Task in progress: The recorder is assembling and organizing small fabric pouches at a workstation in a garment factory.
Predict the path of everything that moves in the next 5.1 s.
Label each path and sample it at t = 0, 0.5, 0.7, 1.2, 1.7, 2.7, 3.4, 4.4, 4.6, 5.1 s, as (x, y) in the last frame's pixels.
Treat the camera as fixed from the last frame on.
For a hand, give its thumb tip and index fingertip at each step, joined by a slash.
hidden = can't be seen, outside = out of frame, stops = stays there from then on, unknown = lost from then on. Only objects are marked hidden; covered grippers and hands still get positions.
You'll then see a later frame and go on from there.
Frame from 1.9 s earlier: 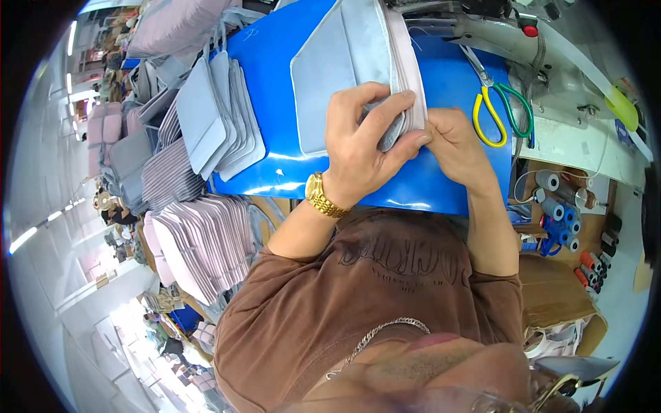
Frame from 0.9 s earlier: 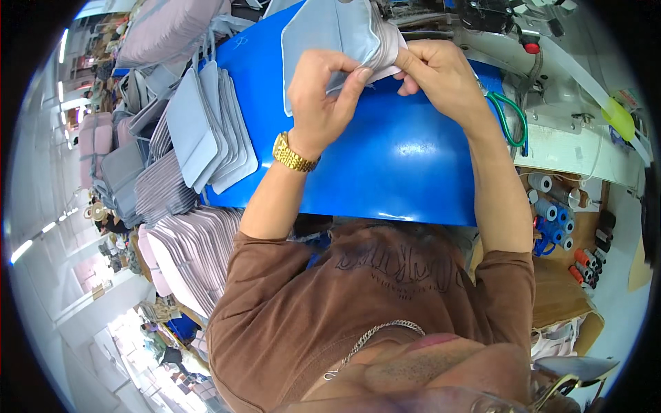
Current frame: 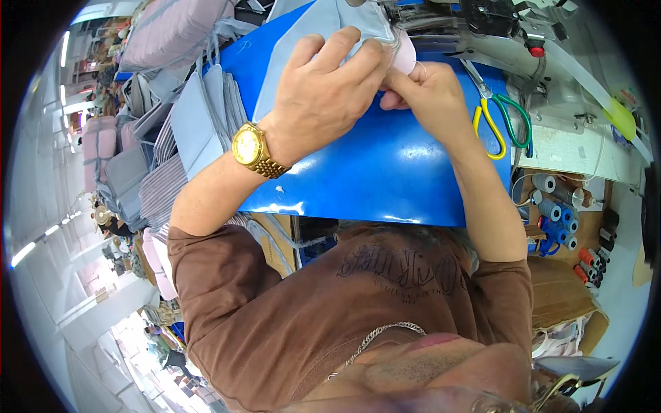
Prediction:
grey and pink zippered pouch: (328, 43) (335, 43) (343, 56) (344, 68) (316, 78) (322, 61) (328, 50) (321, 57) (319, 57) (323, 68)
left hand: (367, 75)/(397, 50) (399, 77)/(398, 54) outside (391, 12)/outside (410, 141)/(387, 139) (373, 81)/(392, 48) (376, 71)/(381, 53) (386, 78)/(397, 60) (388, 70)/(400, 54) (391, 46)/(401, 32)
right hand: (380, 70)/(380, 88) (380, 74)/(375, 95) (384, 75)/(382, 97) (399, 75)/(399, 97) (408, 76)/(408, 94) (385, 55)/(396, 72) (383, 69)/(386, 87) (374, 70)/(366, 95) (374, 70)/(366, 95) (379, 60)/(372, 80)

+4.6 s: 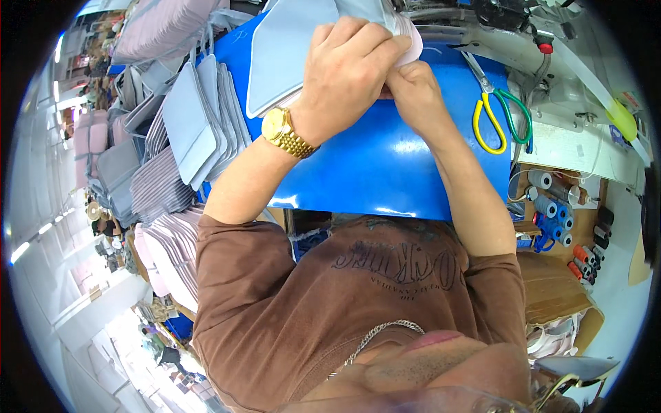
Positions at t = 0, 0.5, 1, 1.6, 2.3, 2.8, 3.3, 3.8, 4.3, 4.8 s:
grey and pink zippered pouch: (320, 46) (323, 58) (352, 112) (396, 139) (387, 111) (385, 98) (384, 89) (376, 48) (368, 36) (345, 41)
left hand: (392, 62)/(405, 46) (395, 37)/(407, 24) (404, 33)/(398, 24) (409, 58)/(405, 34) (395, 196)/(430, 171) (373, 193)/(404, 154) (406, 147)/(423, 133) (400, 73)/(409, 64) (391, 59)/(381, 48) (363, 74)/(383, 39)
right hand: (376, 62)/(366, 87) (381, 52)/(373, 72) (395, 56)/(395, 79) (412, 58)/(422, 71) (409, 68)/(399, 35) (404, 73)/(404, 44) (417, 105)/(407, 69) (410, 63)/(396, 38) (418, 58)/(415, 46) (397, 73)/(378, 54)

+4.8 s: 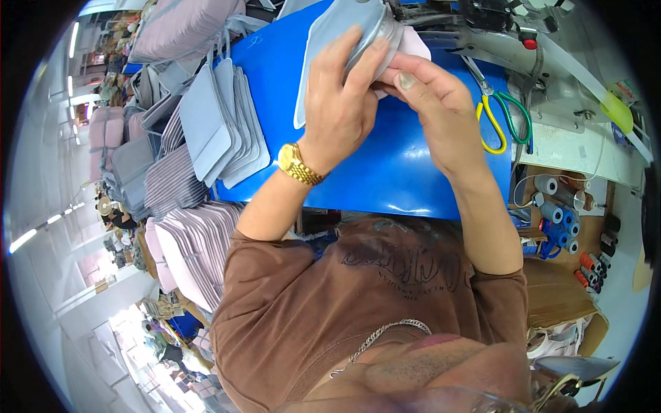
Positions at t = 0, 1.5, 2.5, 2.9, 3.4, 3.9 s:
grey and pink zippered pouch: (351, 46) (336, 50) (373, 96) (370, 94) (367, 84) (357, 59)
left hand: (368, 77)/(384, 44) (401, 36)/(401, 31) (391, 67)/(395, 43) (393, 75)/(395, 62) (410, 136)/(414, 103) (400, 71)/(401, 58)
right hand: (398, 75)/(381, 59) (382, 49)/(368, 69) (410, 78)/(424, 98) (413, 103)/(433, 113) (410, 118)/(412, 138) (407, 75)/(406, 91)

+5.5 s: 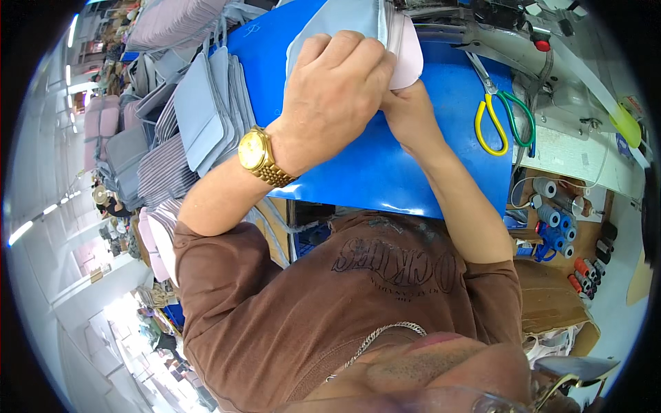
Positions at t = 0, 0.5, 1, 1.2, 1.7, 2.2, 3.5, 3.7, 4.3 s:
grey and pink zippered pouch: (351, 41) (337, 49) (325, 55) (326, 64) (363, 120) (389, 124) (389, 95) (387, 91) (386, 52)
left hand: (370, 82)/(383, 60) (396, 49)/(406, 38) (400, 24)/(397, 15) (411, 25)/(404, 22) (394, 34)/(394, 22) (392, 23)/(391, 13) (407, 64)/(385, 77) (410, 68)/(392, 83) (390, 0)/(384, 16)
right hand: (366, 76)/(358, 90) (367, 72)/(359, 82) (380, 46)/(366, 60) (385, 45)/(364, 62) (393, 45)/(391, 69) (408, 38)/(414, 63) (409, 76)/(412, 44) (414, 68)/(413, 37) (494, 81)/(486, 57)

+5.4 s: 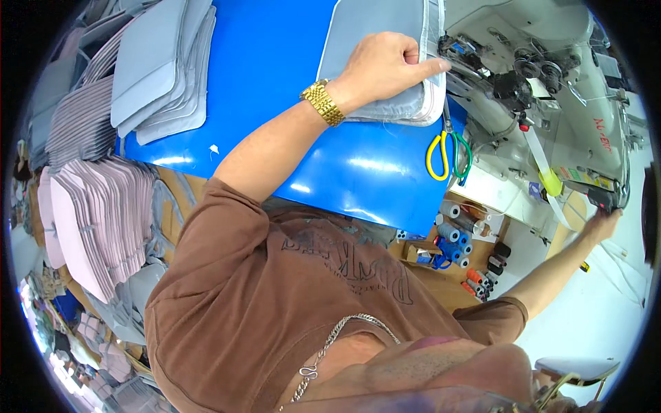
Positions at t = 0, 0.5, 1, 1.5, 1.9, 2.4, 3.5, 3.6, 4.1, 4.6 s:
grey and pink zippered pouch: (384, 46) (344, 37) (338, 20) outside outside outside outside outside hidden hidden
pink zipper strip loop: hidden hidden hidden hidden hidden (460, 348) (508, 268) (524, 226) (308, 119) (344, 203)
left hand: (436, 69)/(403, 72) (375, 63)/(363, 65) (346, 55)/(334, 52) (340, 32)/(333, 28) (350, 77)/(348, 61) (337, 75)/(335, 64) (458, 249)/(503, 219) (469, 251)/(523, 210) (373, 189)/(390, 170) (354, 227)/(394, 177)
right hand: (612, 207)/(615, 207) (621, 210)/(615, 197) (568, 232)/(571, 223) (524, 280)/(527, 272) (493, 310)/(497, 311) (452, 324)/(454, 327) unknown

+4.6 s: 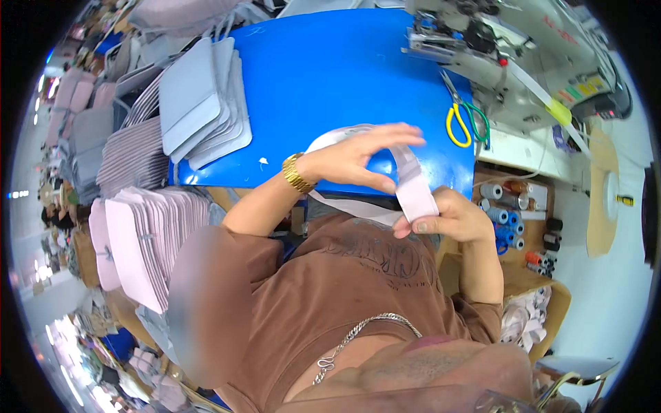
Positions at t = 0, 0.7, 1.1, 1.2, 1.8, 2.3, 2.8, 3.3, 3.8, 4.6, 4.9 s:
pink zipper strip loop: (382, 176) (403, 79) (387, 98) (384, 101) (374, 120) (389, 130) (390, 146) (381, 143) (422, 126) (418, 96) (433, 84)
grey fabric panel: (190, 98) (190, 98) (190, 98) (184, 123) (187, 96) (324, 157) (337, 156) (337, 162) (337, 161) (366, 120) (393, 94)
left hand: (395, 193)/(419, 146) (332, 20)/(326, 29) (239, 105)/(237, 101) (220, 117)/(217, 112) (210, 115)/(212, 109) (370, 149)/(376, 138) (374, 141)/(373, 137) (378, 143)/(376, 138) (357, 119)/(350, 120) (381, 71)/(374, 66) (402, 41)/(399, 43)
right hand: (413, 227)/(399, 228) (487, 137)/(480, 149) (417, 139)/(412, 135) (416, 137)/(410, 134) (391, 145)/(384, 152) (385, 157)/(383, 160) (377, 159)/(378, 156) (378, 161)/(377, 162) (385, 166)/(381, 168) (419, 138)/(413, 144) (448, 119)/(438, 127)

